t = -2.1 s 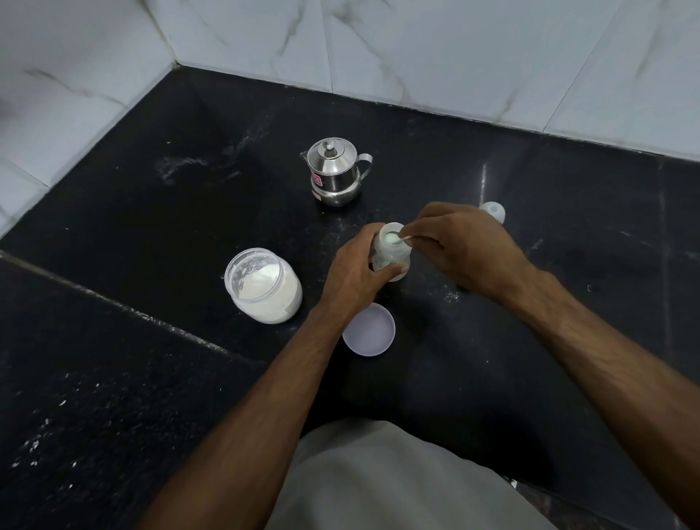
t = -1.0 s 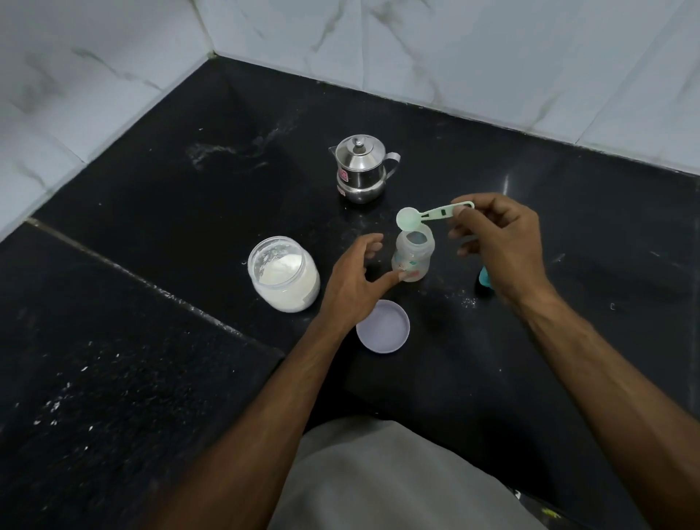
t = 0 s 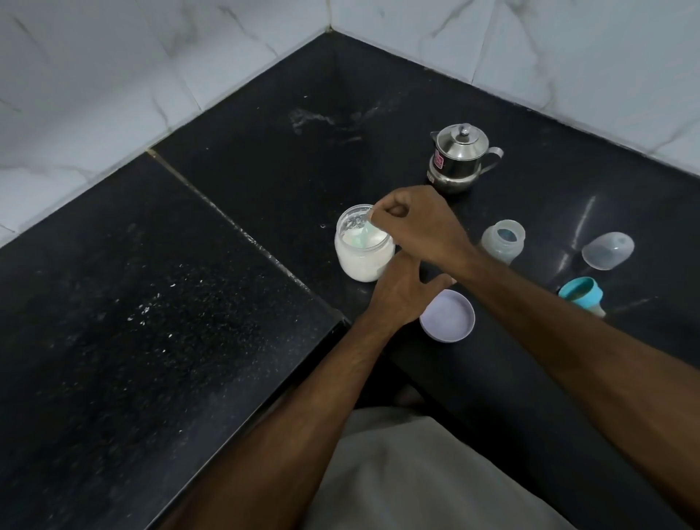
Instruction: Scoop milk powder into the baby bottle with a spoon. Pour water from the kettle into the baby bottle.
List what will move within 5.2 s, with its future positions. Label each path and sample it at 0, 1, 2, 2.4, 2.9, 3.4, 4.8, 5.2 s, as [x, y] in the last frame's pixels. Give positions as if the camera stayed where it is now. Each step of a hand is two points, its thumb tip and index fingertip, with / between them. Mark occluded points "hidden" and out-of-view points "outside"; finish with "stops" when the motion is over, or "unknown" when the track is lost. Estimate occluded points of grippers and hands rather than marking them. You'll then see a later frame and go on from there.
small steel kettle: [458, 157] [458, 157] [479, 163] [509, 157] [549, 176] [566, 208] [570, 196] [571, 194]
clear baby bottle: [501, 244] [501, 244] [503, 241] [504, 240] [486, 232] [484, 236] stops
left hand: [450, 274]/[432, 260] [495, 267]/[476, 223] [512, 267]/[499, 224] [514, 261]/[504, 226] [499, 252]/[484, 217] [492, 257]/[484, 220] [490, 256]/[477, 219] [488, 254]/[475, 218]
right hand: [375, 211]/[371, 216] [503, 138]/[503, 148] [498, 152]/[499, 164] [533, 145]/[541, 167] [579, 158]/[603, 185] [590, 186]/[624, 210] [570, 170]/[619, 190] [572, 169]/[620, 190]

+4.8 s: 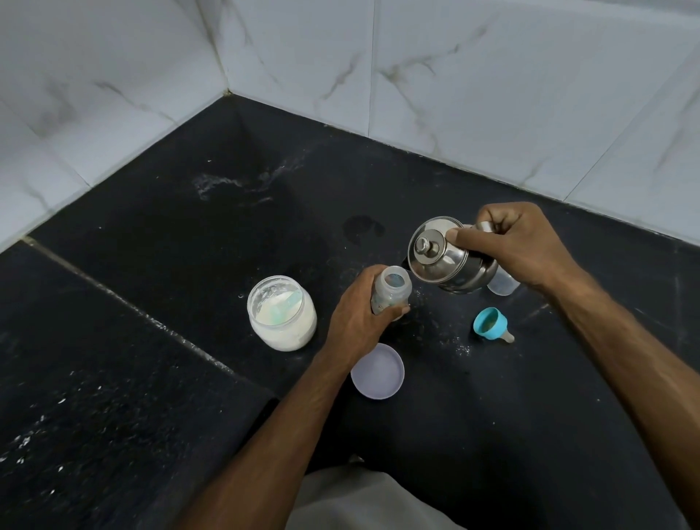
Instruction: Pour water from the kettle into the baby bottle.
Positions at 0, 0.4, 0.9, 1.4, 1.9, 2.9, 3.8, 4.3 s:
small steel kettle: [451, 256] [452, 254] [457, 249] stops

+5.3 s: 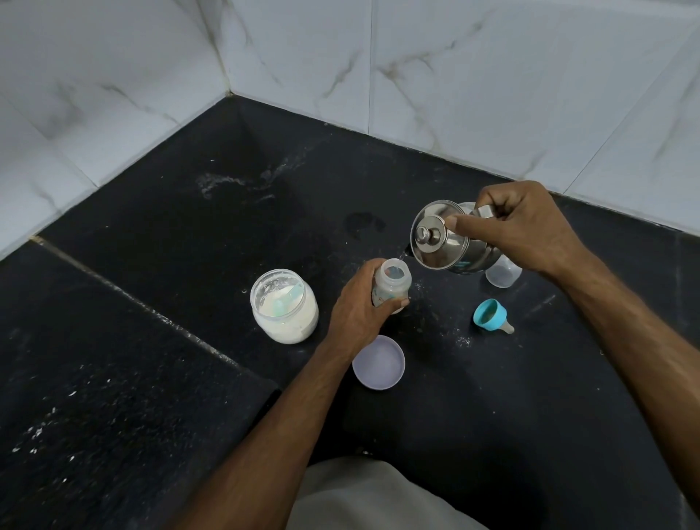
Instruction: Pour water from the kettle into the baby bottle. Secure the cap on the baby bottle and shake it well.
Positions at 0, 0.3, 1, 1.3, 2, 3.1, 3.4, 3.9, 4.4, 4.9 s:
small steel kettle: [453, 237] [452, 237] [452, 239] [453, 237] [453, 235] [403, 209] [369, 197] [361, 206] stops
right hand: [450, 217]/[484, 233] [449, 218]/[482, 233] [452, 220]/[480, 237] [452, 218]/[479, 234] [453, 215]/[485, 231] [424, 190]/[429, 200] [389, 184]/[388, 191] [380, 193]/[378, 198] [400, 182]/[401, 193] [489, 249]/[487, 258]

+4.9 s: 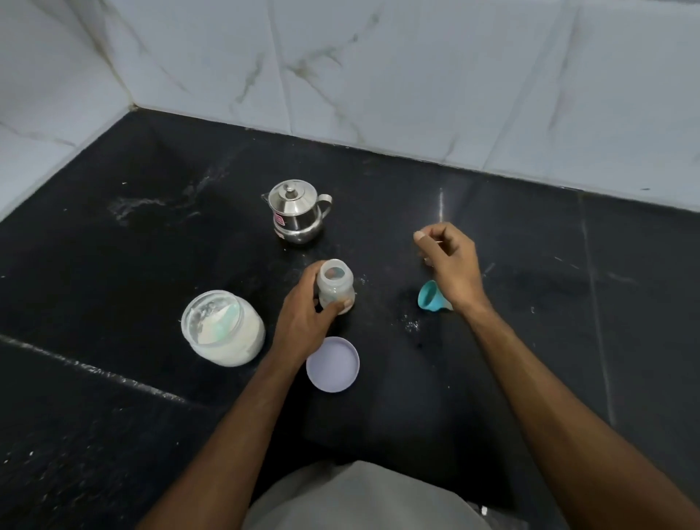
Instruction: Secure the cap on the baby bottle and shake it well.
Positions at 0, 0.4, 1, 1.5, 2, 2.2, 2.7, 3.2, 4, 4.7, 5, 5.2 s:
teal bottle ring with nipple: [434, 296] [435, 298] [397, 260] [331, 269] stops
right hand: [418, 234]/[418, 243] [424, 308]/[427, 278] [385, 280]/[394, 243] [338, 280]/[312, 257] [330, 294]/[310, 243] [338, 287]/[316, 256] [332, 285]/[319, 256] [325, 286]/[327, 259] [331, 289]/[328, 254] [332, 287]/[327, 258] [332, 292]/[319, 260] [325, 291]/[331, 257]

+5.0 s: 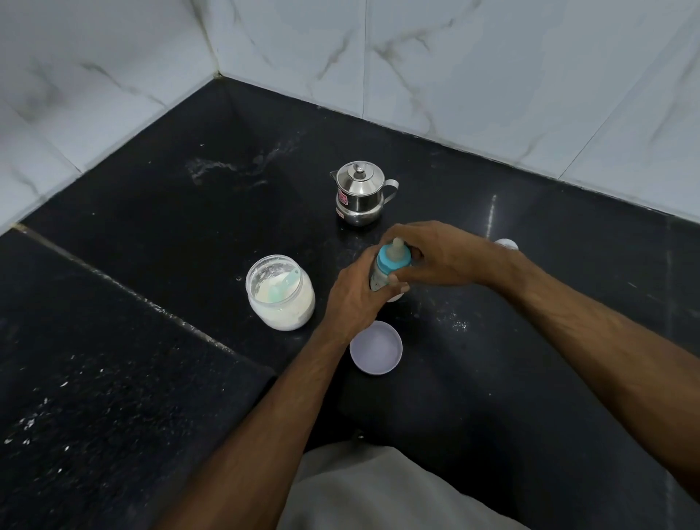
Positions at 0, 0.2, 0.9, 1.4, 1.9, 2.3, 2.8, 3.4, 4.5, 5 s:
clear dome bottle cap: [504, 248] [504, 248] [504, 248] [504, 248] [504, 248] [504, 248] [504, 248] [504, 248] [508, 250] [493, 218]
right hand: [390, 276]/[380, 243] [382, 274]/[392, 242] [386, 273]/[388, 241] [385, 273]/[383, 244] [384, 273]/[381, 240] [379, 271]/[389, 243] [380, 270]/[387, 241] [378, 270]/[389, 238] [479, 253]/[497, 229] [469, 227]/[498, 201]

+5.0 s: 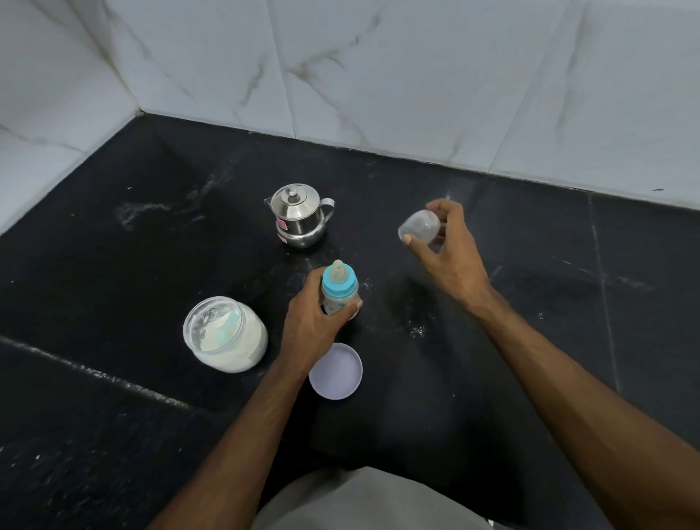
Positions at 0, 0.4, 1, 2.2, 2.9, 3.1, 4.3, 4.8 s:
clear baby bottle: [340, 298] [338, 299] [337, 301] [341, 302] [366, 253] [345, 310] [350, 265] [340, 301]
teal bottle ring with nipple: [339, 278] [339, 283] [338, 282] [344, 275] [390, 203] [349, 259] [378, 222] [356, 251]
clear dome bottle cap: [420, 227] [337, 267] [332, 276] [341, 268] [391, 194] [344, 250] [378, 214] [355, 240]
left hand: [360, 303]/[335, 268] [360, 299]/[338, 270] [351, 297]/[335, 268] [333, 321]/[314, 284] [322, 324]/[317, 302] [319, 329]/[312, 307] stops
right hand: [405, 236]/[428, 206] [332, 286]/[335, 241] [328, 303]/[329, 248] [334, 302]/[342, 234] [375, 222]/[403, 179] [342, 284]/[357, 220] [363, 239]/[391, 199] [346, 276]/[366, 221]

